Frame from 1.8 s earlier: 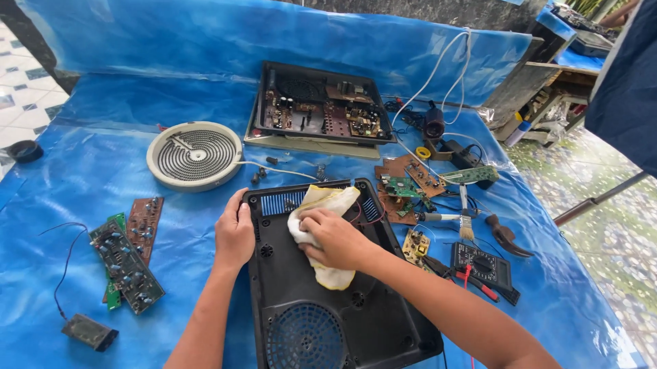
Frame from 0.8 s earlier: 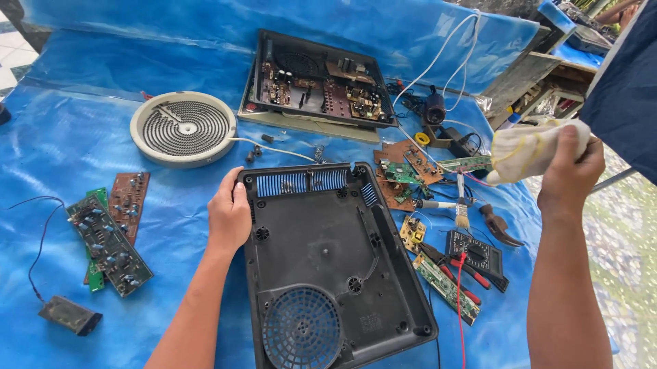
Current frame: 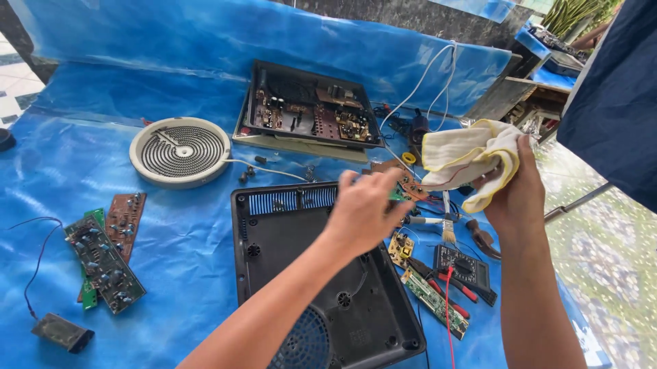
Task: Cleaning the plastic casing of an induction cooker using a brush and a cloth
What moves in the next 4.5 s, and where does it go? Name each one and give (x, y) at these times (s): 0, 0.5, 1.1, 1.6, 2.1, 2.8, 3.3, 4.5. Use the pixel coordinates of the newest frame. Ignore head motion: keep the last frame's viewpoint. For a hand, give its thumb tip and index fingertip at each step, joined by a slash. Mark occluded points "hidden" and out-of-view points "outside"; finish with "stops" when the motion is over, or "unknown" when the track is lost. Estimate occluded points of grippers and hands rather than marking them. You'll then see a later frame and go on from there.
black plastic cooker casing: (331, 282) (331, 282) (331, 282) (312, 274) stops
white cloth with yellow trim: (470, 159) (547, 164) (460, 197) (323, 208) (306, 214) (295, 212) (294, 212) (333, 220)
left hand: (413, 205)/(404, 174) (390, 199)/(405, 198) (368, 175)/(361, 150) (237, 190)/(232, 199) (233, 197)/(233, 195) (234, 197)/(233, 197) stops
right hand: (525, 135)/(498, 131) (615, 160)/(594, 148) (488, 175)/(481, 179) (304, 227)/(297, 210) (283, 230)/(271, 223) (268, 235)/(255, 229) (261, 233)/(251, 225) (329, 236)/(331, 221)

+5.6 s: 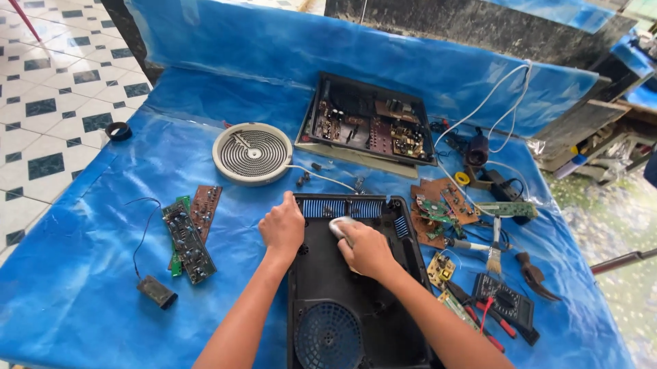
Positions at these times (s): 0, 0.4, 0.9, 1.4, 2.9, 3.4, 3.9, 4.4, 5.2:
black plastic cooker casing: (354, 285) (355, 283) (357, 287) (359, 287) (357, 290) (357, 288) (357, 288) (357, 292) (358, 298)
white cloth with yellow trim: (341, 227) (334, 226) (332, 230) (323, 260) (347, 272) (383, 238) (392, 233) (395, 251) (405, 318)
left hand: (291, 199)/(290, 201) (290, 200)/(289, 200) (292, 200)/(291, 201) (291, 200)/(290, 199) (302, 213)/(285, 201) (297, 211)/(284, 202) (295, 211)/(284, 204) (298, 212)/(286, 202) (302, 215)/(293, 209)
right hand: (341, 241)/(336, 229) (335, 241)/(330, 227) (335, 249)/(327, 233) (330, 276)/(314, 270) (363, 287)/(343, 277) (376, 255)/(383, 244) (392, 235)/(389, 229) (397, 254)/(401, 246) (408, 314)/(414, 317)

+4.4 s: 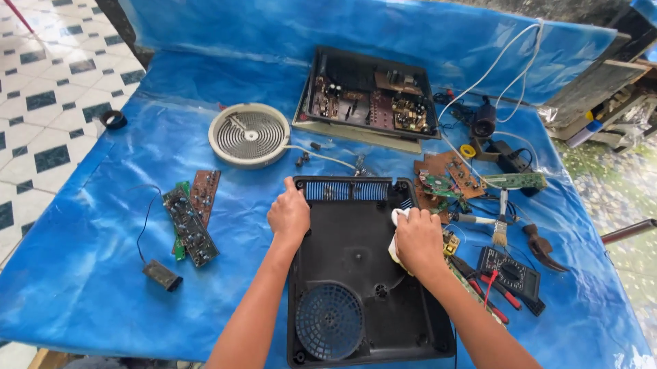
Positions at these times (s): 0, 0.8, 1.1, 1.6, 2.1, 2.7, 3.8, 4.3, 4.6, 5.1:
black plastic cooker casing: (361, 269) (362, 275) (362, 275) (363, 272) (363, 274) (445, 216) (356, 215) (345, 246) (341, 245) (351, 226)
white cloth with yellow trim: (398, 228) (409, 293) (407, 306) (389, 275) (424, 316) hidden (436, 296) (383, 313) (368, 313) (370, 305)
left hand: (298, 192)/(286, 182) (302, 195)/(294, 189) (303, 195)/(295, 189) (304, 196)/(294, 188) (303, 194)/(297, 200) (337, 149)/(357, 159) (288, 197)/(334, 194) (351, 276)/(309, 210) (370, 362)/(303, 262) (346, 330)/(316, 262)
right hand: (401, 230)/(404, 222) (412, 289)/(418, 291) (408, 307)/(409, 301) (395, 293)/(386, 284) (412, 348)/(408, 321) (464, 338)/(478, 327) (362, 339)/(396, 347) (374, 364)/(362, 345) (393, 279)/(395, 301) (364, 306)/(363, 298)

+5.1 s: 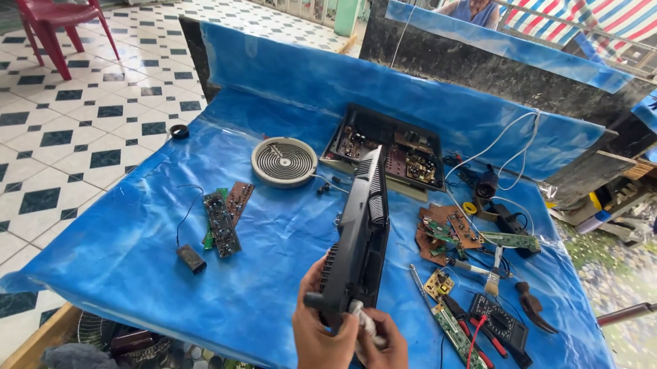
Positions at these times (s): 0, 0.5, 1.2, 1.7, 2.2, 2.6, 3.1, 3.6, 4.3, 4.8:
black plastic cooker casing: (359, 241) (374, 208) (356, 252) (363, 249) (367, 247) (373, 247) (369, 249) (374, 248) (372, 253) (375, 257)
white cloth with yellow trim: (364, 322) (394, 230) (381, 209) (396, 197) (412, 203) (406, 186) (420, 202) (408, 186) (417, 209) (411, 243)
left hand: (344, 316)/(329, 258) (380, 288)/(342, 246) (340, 283)/(330, 233) (333, 292)/(325, 251) (343, 282)/(330, 259) (343, 296)/(336, 261) (342, 292)/(331, 260) (347, 287)/(336, 262) (350, 287)/(339, 264) (348, 304)/(340, 268)
right hand: (359, 321)/(359, 315) (374, 298)/(350, 287) (380, 233)/(358, 217) (397, 176)/(395, 191) (392, 196)/(380, 192) (410, 180)/(409, 187) (398, 197)/(379, 203) (397, 194)/(391, 199) (413, 189)/(404, 186) (395, 213)/(385, 217)

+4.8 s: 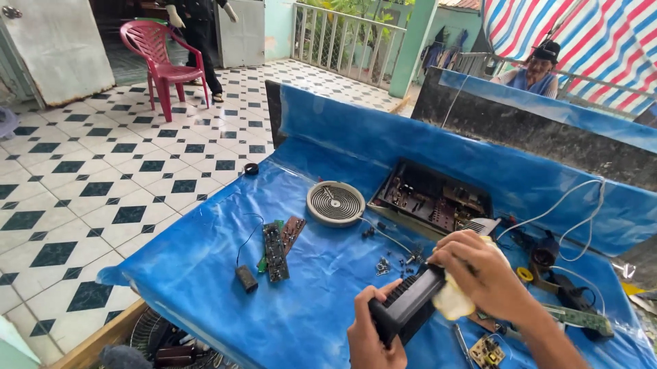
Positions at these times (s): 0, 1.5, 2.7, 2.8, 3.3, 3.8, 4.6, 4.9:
black plastic cooker casing: (419, 295) (399, 284) (413, 256) (418, 258) (413, 252) (405, 249) (401, 251) (402, 258)
white cloth with yellow trim: (457, 292) (467, 298) (467, 298) (467, 298) (463, 293) (457, 295) (469, 163) (412, 180)
left hand: (389, 338)/(384, 300) (348, 303)/(346, 273) (373, 231)/(368, 211) (369, 224)/(367, 207) (361, 219)/(361, 201) (356, 208)/(357, 193) (354, 210)/(358, 200) (351, 212)/(353, 202)
right hand: (441, 256)/(430, 260) (447, 242)/(439, 237) (472, 241)/(498, 208) (504, 252)/(515, 235) (466, 300)/(463, 298) (443, 314)/(457, 294) (464, 166)/(464, 173) (385, 195)/(380, 187)

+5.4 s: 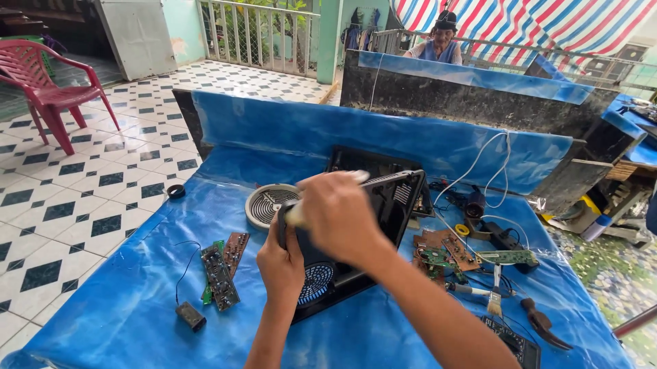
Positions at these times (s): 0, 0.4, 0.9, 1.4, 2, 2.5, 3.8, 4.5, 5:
black plastic cooker casing: (354, 251) (350, 245) (350, 249) (352, 248) (343, 237) (329, 269) (338, 268) stops
white cloth with yellow trim: (318, 200) (398, 193) (429, 174) (416, 222) (395, 180) (290, 231) (365, 205) (385, 216) (382, 211)
left hand: (284, 224)/(279, 205) (298, 232)/(289, 212) (296, 236)/(290, 216) (295, 238)/(287, 218) (261, 273)/(227, 248) (287, 253)/(254, 220) (282, 276)/(275, 263) (279, 277)/(272, 265) (277, 273)/(271, 262)
right hand: (307, 198)/(302, 194) (402, 173)/(393, 174) (436, 161)/(436, 171) (427, 201)/(416, 198) (383, 181)/(385, 164) (305, 236)/(284, 232) (399, 232)/(391, 210) (402, 233)/(387, 208) (372, 231)/(362, 213)

